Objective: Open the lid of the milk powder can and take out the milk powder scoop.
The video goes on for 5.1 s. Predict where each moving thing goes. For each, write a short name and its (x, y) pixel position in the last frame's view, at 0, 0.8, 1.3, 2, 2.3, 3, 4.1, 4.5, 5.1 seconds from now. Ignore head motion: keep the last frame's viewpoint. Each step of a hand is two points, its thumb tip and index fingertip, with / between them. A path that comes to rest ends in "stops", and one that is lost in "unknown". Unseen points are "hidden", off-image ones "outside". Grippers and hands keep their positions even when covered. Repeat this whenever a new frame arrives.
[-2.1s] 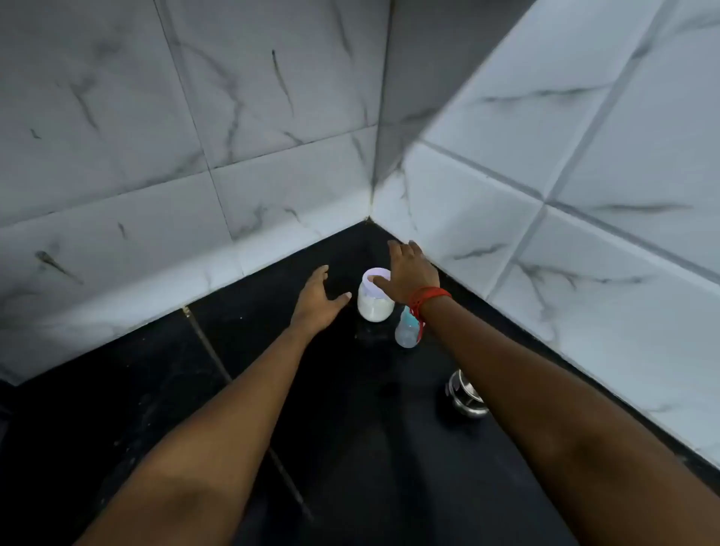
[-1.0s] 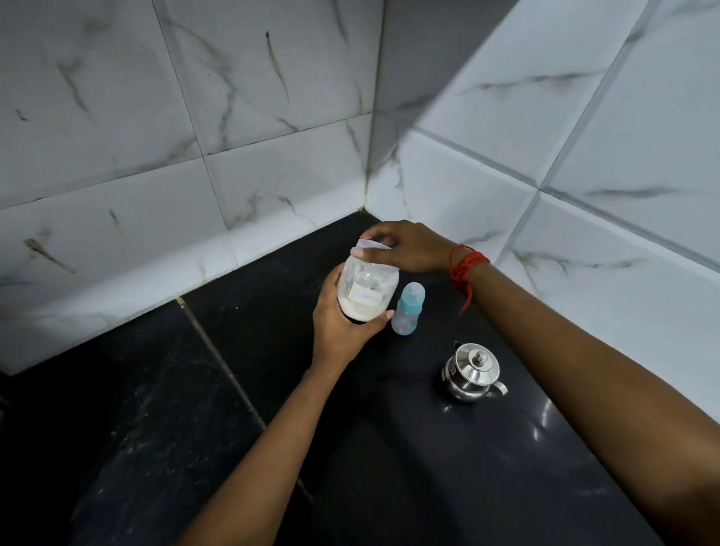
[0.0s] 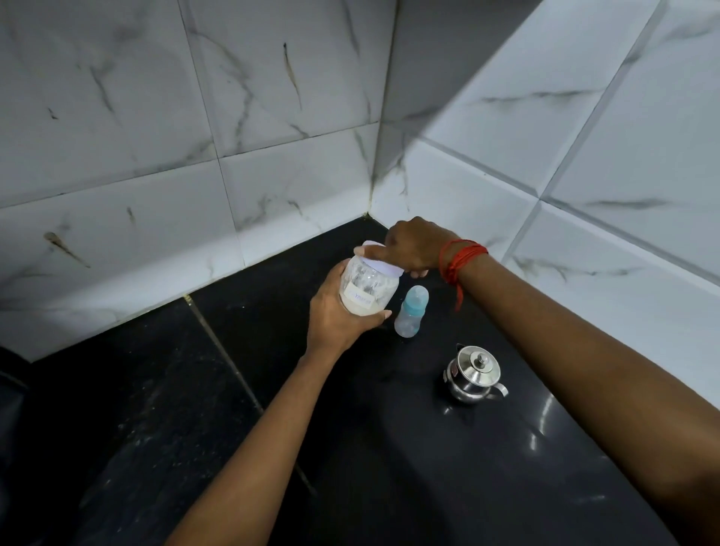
clear milk powder jar: (368, 287) (355, 315) (346, 317) stops
lilac jar lid: (381, 260) (375, 244) (354, 289) (363, 293) stops
translucent baby bottle: (409, 320) (409, 320) (409, 320) (409, 320) (404, 326) (406, 357) (380, 336) (386, 329) (396, 339)
clear bottle cap: (417, 296) (417, 296) (416, 297) (413, 299) (412, 300) (423, 320) (413, 325) hidden hidden
teal bottle ring with nipple: (414, 307) (414, 307) (414, 307) (414, 307) (409, 308) (411, 337) (388, 315) (402, 305) (413, 314)
left hand: (391, 314)/(352, 264) (375, 346)/(344, 305) (363, 348)/(337, 309) (351, 349)/(318, 325) (383, 359)/(369, 336) (420, 371)/(411, 341) (397, 348)/(380, 326) (405, 337)/(374, 322) (412, 353)/(396, 324)
right hand: (357, 252)/(399, 269) (373, 267)/(375, 227) (358, 304)/(356, 278) (393, 287)/(405, 270) (406, 319)/(407, 302) (423, 345)/(405, 320) (403, 306)/(410, 293) (376, 299)/(402, 317) (413, 329)/(400, 304)

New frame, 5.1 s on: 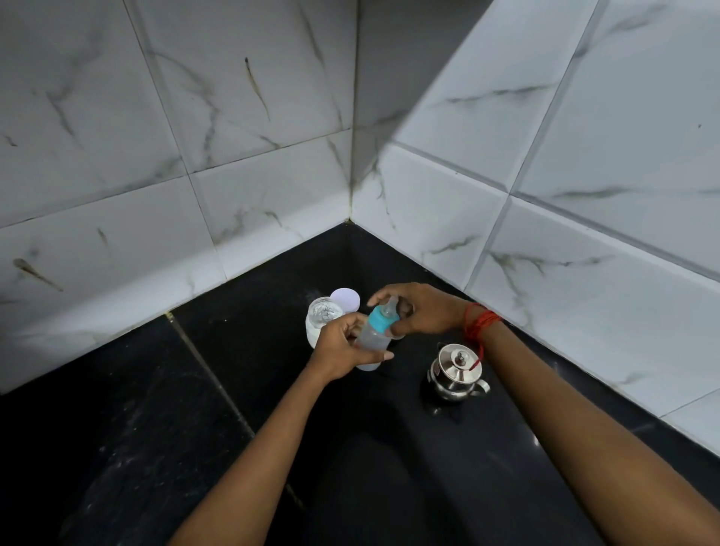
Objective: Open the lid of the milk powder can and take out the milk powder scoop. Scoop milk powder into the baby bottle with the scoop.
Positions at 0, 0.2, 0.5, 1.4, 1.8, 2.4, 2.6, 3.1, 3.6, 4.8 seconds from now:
teal bottle ring with nipple: (382, 316) (390, 328) (382, 318) (407, 311) (411, 335) (416, 338) stops
left hand: (389, 355)/(373, 327) (395, 356)/(377, 324) (388, 357)/(370, 333) (384, 367)/(366, 341) (390, 367)/(375, 338) (318, 364)/(304, 349) (334, 355)/(303, 316) (343, 341)/(324, 300) stops
right hand: (387, 331)/(373, 307) (371, 310)/(398, 310) (373, 330)/(381, 306) (410, 321)/(407, 306) (415, 344)/(417, 327) (364, 290)/(366, 287) (336, 301)/(335, 299) (341, 315)/(343, 302) (345, 311)/(344, 305) (339, 311)/(340, 314)

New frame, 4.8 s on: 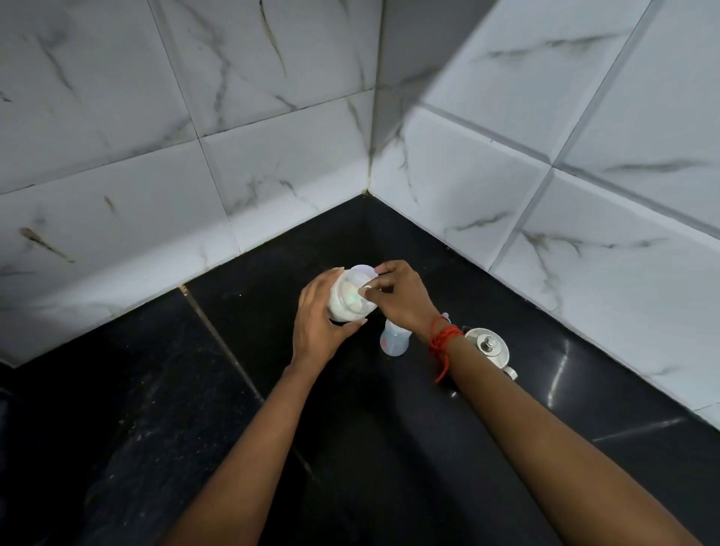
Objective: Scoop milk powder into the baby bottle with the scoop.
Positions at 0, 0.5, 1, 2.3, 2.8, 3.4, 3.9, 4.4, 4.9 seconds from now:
translucent baby bottle: (395, 339) (395, 339) (395, 339) (395, 339) (395, 339) (397, 329) (405, 318) (409, 311) (407, 310)
pale green milk powder scoop: (356, 296) (365, 278) (367, 282) (390, 272) (403, 277) (431, 299) (433, 300) (429, 297) (427, 296)
left hand: (367, 320)/(343, 275) (370, 321)/(337, 278) (374, 315)/(341, 274) (376, 317)/(345, 283) (370, 345)/(339, 320) (406, 345)/(393, 321) (419, 332)/(400, 307) (422, 326)/(403, 300) (419, 324)/(400, 299)
right hand: (362, 292)/(362, 295) (391, 275)/(387, 283) (391, 275)/(385, 280) (416, 270)/(411, 277) (429, 278)/(427, 286) (460, 302)/(452, 307) (464, 301)/(456, 304) (448, 308)/(443, 298) (450, 309)/(443, 298)

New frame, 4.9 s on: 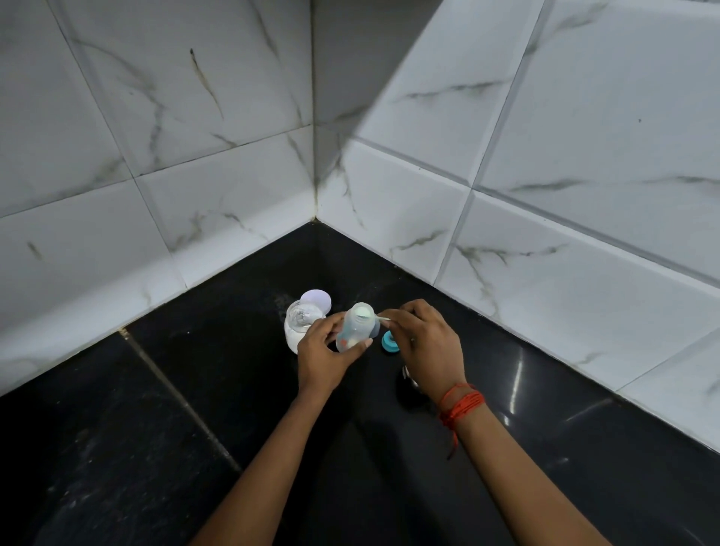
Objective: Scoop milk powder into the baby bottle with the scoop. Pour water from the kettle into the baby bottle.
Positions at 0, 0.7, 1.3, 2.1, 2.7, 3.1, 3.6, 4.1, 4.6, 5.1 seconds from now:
translucent baby bottle: (356, 329) (350, 333) (349, 331) (353, 331) (355, 351) (355, 360) (360, 356) (375, 354) (371, 358) (378, 355)
pale green milk powder scoop: (371, 314) (369, 319) (368, 319) (368, 314) (363, 313) (308, 319) (301, 317) stops
small steel kettle: (411, 377) (411, 377) (411, 377) (411, 377) (411, 377) (411, 377) (411, 377) (439, 379) (452, 377) (472, 368)
left hand: (368, 342)/(348, 319) (365, 343)/(351, 322) (363, 344)/(347, 322) (367, 345)/(347, 324) (365, 366)/(353, 342) (363, 374)/(349, 351) (368, 374)/(358, 349) (384, 374)/(368, 348) (381, 378)/(366, 350) (391, 376)/(371, 347)
right hand: (392, 324)/(385, 314) (388, 324)/(380, 318) (388, 327)/(380, 323) (393, 331)/(384, 326) (382, 318)/(378, 317) (311, 305)/(323, 299) (415, 306)/(418, 314) (448, 367)/(457, 395) (454, 356)/(468, 377) (460, 301)/(484, 323)

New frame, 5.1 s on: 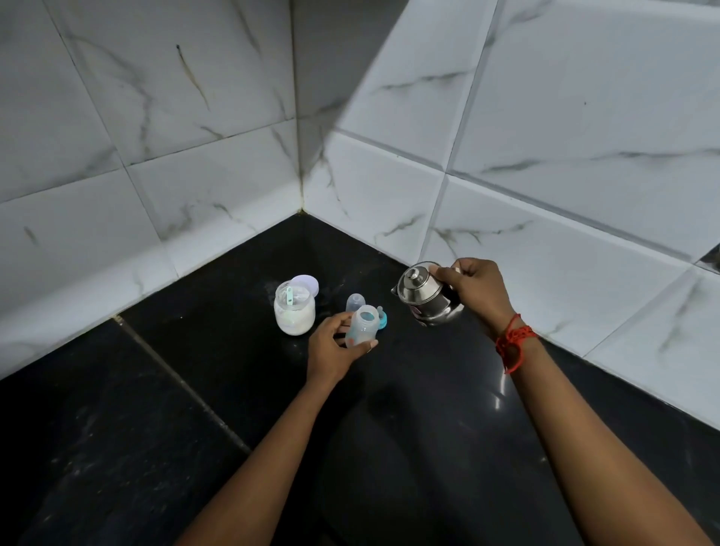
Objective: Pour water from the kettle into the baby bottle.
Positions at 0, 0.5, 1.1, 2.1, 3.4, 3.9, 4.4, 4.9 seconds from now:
small steel kettle: (428, 295) (409, 311) (389, 314) (401, 308) (400, 311) (402, 302) (412, 283) (432, 271)
right hand: (432, 268)/(454, 286) (407, 281)/(434, 297) (396, 286)/(416, 300) (404, 284)/(422, 300) (402, 286)/(422, 302) (407, 277)/(431, 292) (415, 253)/(443, 269) (424, 240)/(453, 253)

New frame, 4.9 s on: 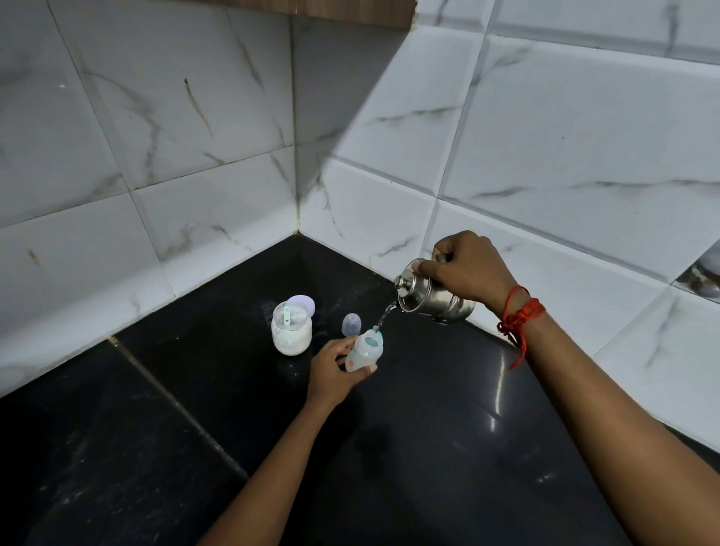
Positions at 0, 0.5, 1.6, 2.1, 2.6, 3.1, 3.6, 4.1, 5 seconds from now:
translucent baby bottle: (364, 351) (375, 355) (385, 386) (376, 376) (374, 368) (371, 371) (376, 360) (380, 355) (356, 342)
small steel kettle: (431, 294) (447, 300) (462, 343) (446, 334) (438, 328) (436, 325) (435, 340) (436, 336) (411, 354)
left hand: (372, 370)/(359, 342) (384, 377)/(369, 346) (397, 408)/(379, 372) (389, 396)/(372, 361) (384, 389)/(370, 355) (383, 391)/(368, 358) (385, 379)/(373, 346) (387, 373)/(375, 341) (363, 357)/(349, 332)
right hand: (419, 263)/(446, 275) (433, 268)/(466, 281) (442, 308)/(477, 318) (429, 299)/(459, 310) (423, 294)/(450, 305) (422, 292)/(445, 304) (429, 302)/(455, 318) (448, 302)/(466, 318) (429, 340)/(428, 348)

